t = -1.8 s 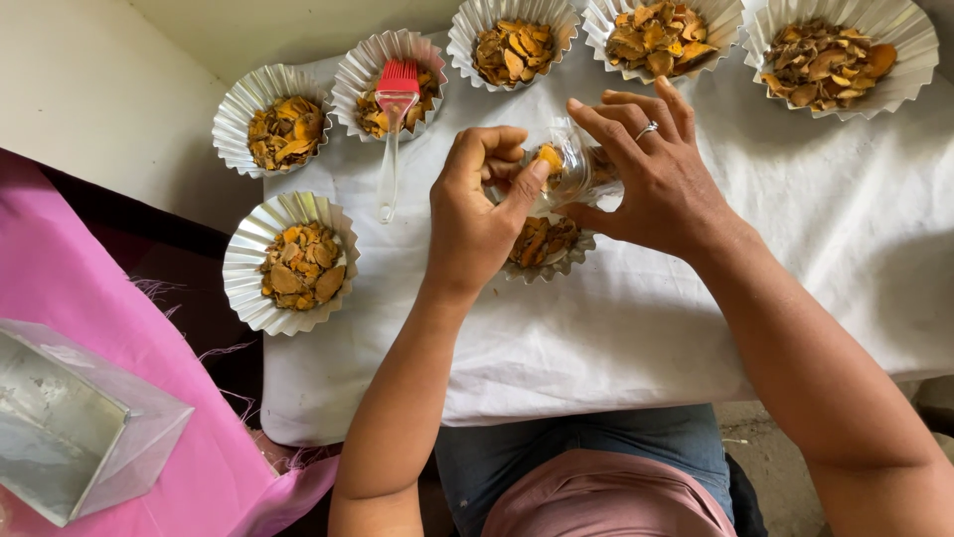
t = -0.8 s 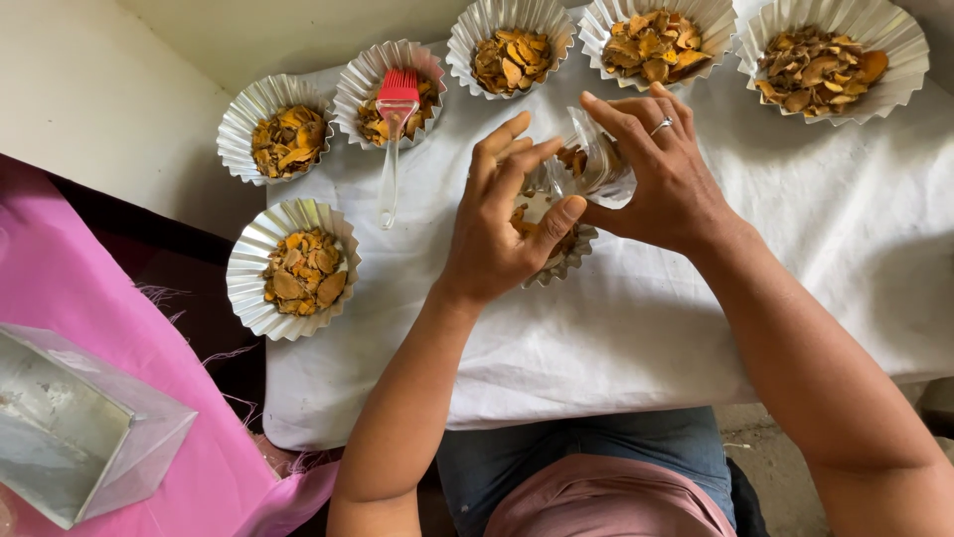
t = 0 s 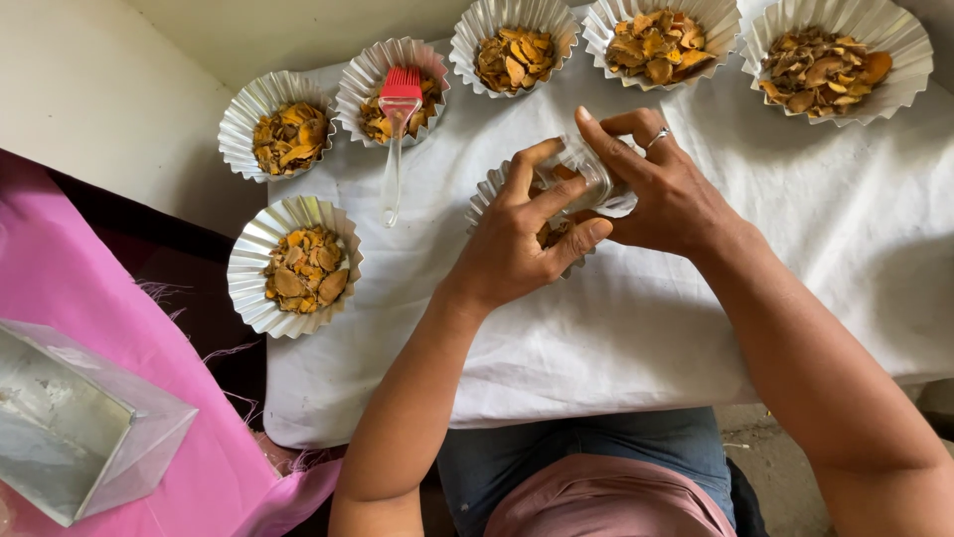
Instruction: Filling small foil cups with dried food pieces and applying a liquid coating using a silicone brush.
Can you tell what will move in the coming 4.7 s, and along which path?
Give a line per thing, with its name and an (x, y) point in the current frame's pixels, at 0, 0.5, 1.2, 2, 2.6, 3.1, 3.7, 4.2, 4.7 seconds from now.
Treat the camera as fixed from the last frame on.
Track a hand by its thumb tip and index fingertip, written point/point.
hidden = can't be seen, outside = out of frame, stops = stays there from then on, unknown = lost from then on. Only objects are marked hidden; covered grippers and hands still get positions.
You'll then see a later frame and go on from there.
clear plastic pouch: (584, 176) (612, 145) (604, 153) (593, 160) (570, 172) (571, 173) (571, 171) (580, 175) (583, 173)
handful of dried orange slices: (544, 240) (544, 240) (544, 240) (550, 224) (508, 140) (539, 161) (540, 165) (559, 162) hidden
left hand: (601, 230)/(596, 180) (534, 197)/(531, 173) (524, 224)/(520, 210) (531, 227)/(539, 209) (525, 155)/(498, 141) (546, 164)/(529, 138) (529, 186)/(535, 137) (580, 210)/(579, 176) (559, 198)/(557, 165)
right hand: (582, 205)/(581, 119) (584, 188)/(611, 83) (575, 190)/(601, 87) (571, 202)/(592, 97) (560, 214)/(574, 110) (554, 215)/(572, 115) (555, 213)/(574, 111) (566, 202)/(574, 115) (563, 209)/(579, 110)

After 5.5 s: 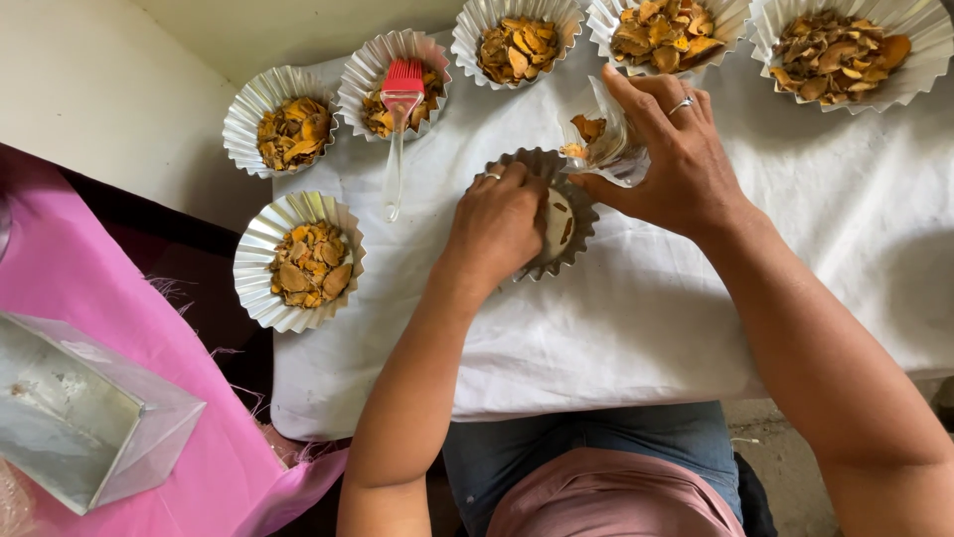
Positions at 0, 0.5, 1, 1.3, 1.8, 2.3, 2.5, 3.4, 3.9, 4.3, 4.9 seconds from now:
clear plastic pouch: (608, 140) (603, 141) (599, 142) (598, 145) (597, 146) (595, 148) (576, 160) (584, 161) (581, 173) (582, 182) (588, 180)
left hand: (545, 205)/(540, 191) (500, 242)/(510, 223) (502, 236)/(512, 229) (512, 236)/(515, 222) (515, 235)/(525, 202) (523, 212)/(513, 197) (545, 186)/(531, 166) (540, 185)/(549, 165) (545, 176)/(553, 179) (544, 181)/(542, 188) (564, 192)/(530, 172)
right hand: (578, 177)/(607, 75) (577, 180)/(601, 78) (575, 182)/(598, 80) (573, 182)/(596, 82) (571, 184)/(594, 83) (567, 188)/(591, 87) (561, 197)/(577, 101) (564, 200)/(582, 98) (564, 210)/(573, 109) (571, 224)/(566, 114) (576, 216)/(573, 114)

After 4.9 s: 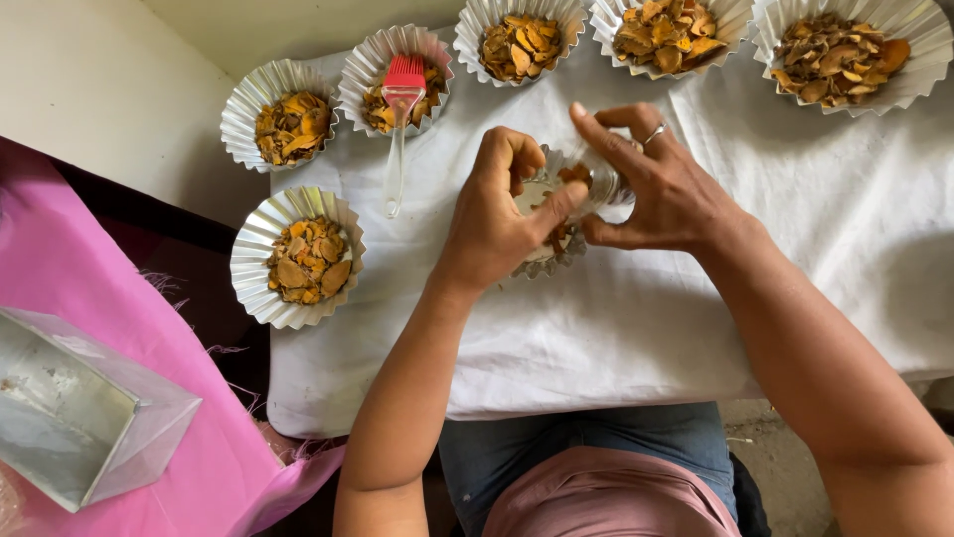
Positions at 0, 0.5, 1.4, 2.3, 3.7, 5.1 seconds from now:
clear plastic pouch: (595, 179) (615, 143) (609, 148) (604, 156) (578, 170) (591, 170)
left hand: (572, 189)/(539, 169) (558, 235)/(569, 222) (545, 236)/(548, 219) (550, 240)/(539, 221) (543, 154)/(544, 128) (595, 210)/(574, 151)
right hand: (581, 215)/(583, 111) (596, 182)/(611, 74) (591, 190)/(600, 84) (590, 195)/(594, 91) (560, 215)/(574, 110) (569, 214)/(579, 107)

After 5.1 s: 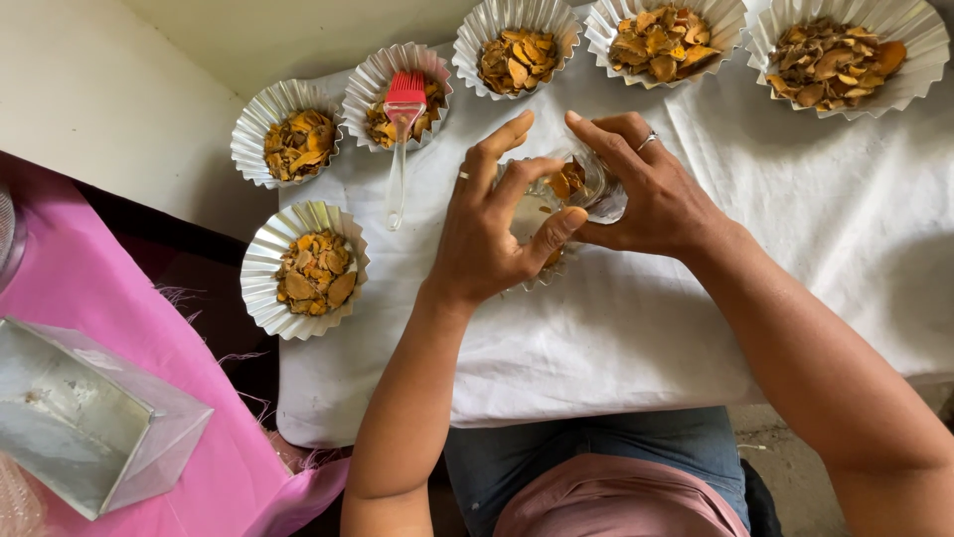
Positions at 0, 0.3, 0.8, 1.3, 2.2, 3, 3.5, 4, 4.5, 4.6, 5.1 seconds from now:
clear plastic pouch: (584, 179) (585, 181) (599, 159) (597, 155) (615, 148) (601, 155) (588, 167) stops
fluted foil cup: (532, 227) (532, 227) (532, 227) (532, 227) (511, 211) stops
left hand: (586, 219)/(564, 162) (594, 221)/(571, 161) (520, 201)/(531, 186) (531, 226)/(530, 196) (529, 246)/(491, 259) (529, 226)/(527, 223) (518, 167)/(506, 159) (520, 174)/(518, 153) (536, 230)/(539, 221) (542, 229)/(539, 220) (549, 223)/(533, 210)
right hand: (564, 222)/(570, 119) (566, 220)/(574, 119) (567, 201)/(596, 92) (571, 195)/(595, 91) (580, 185)/(617, 81) (570, 193)/(598, 89) (561, 205)/(583, 102) (562, 201)/(585, 99) stops

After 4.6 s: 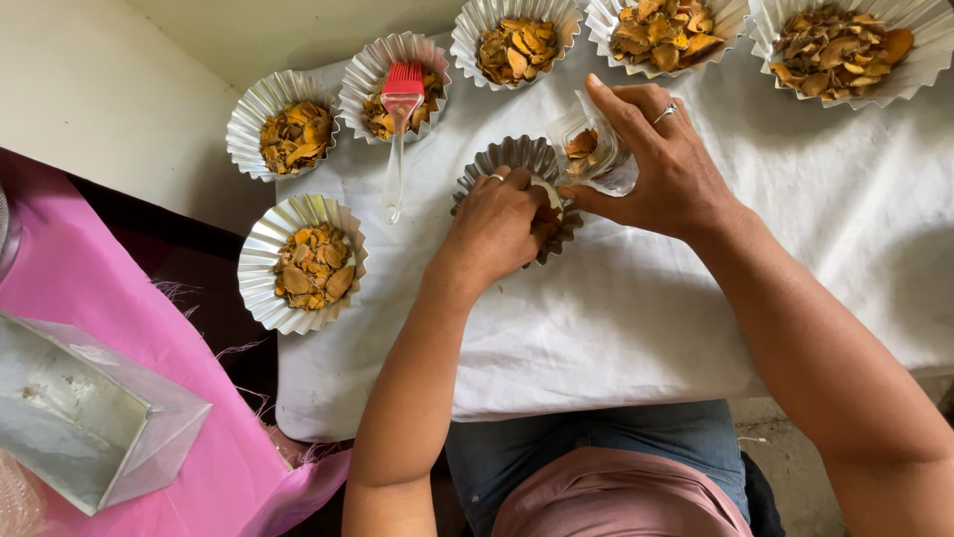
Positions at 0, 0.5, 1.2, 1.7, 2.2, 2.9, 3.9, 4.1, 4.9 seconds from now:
left hand: (545, 222)/(542, 212) (552, 216)/(536, 203) (510, 156)/(505, 161) (520, 166)/(519, 154) (519, 234)/(508, 227) (521, 146)/(523, 131) (523, 212)/(526, 208) (526, 215)/(530, 211) (530, 157)/(530, 157)
right hand: (569, 184)/(592, 83) (567, 187)/(591, 82) (562, 197)/(587, 89) (561, 197)/(585, 91) (563, 194)/(589, 87) (557, 200)/(582, 94) (562, 191)/(587, 85) (565, 190)/(587, 87) (558, 200)/(579, 95)

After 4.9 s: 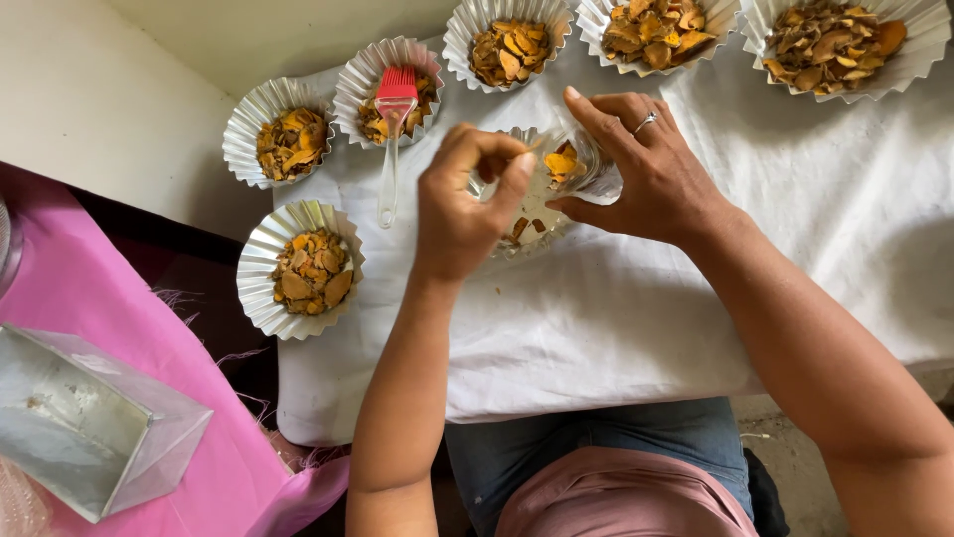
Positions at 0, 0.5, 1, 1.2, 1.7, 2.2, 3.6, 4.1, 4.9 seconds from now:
left hand: (524, 159)/(524, 159) (517, 197)/(497, 192) (518, 227)/(502, 230) (508, 226)/(504, 232) (542, 151)/(536, 146) (503, 225)/(492, 223) (502, 184)/(488, 190) (510, 236)/(497, 264) (514, 232)/(511, 235)

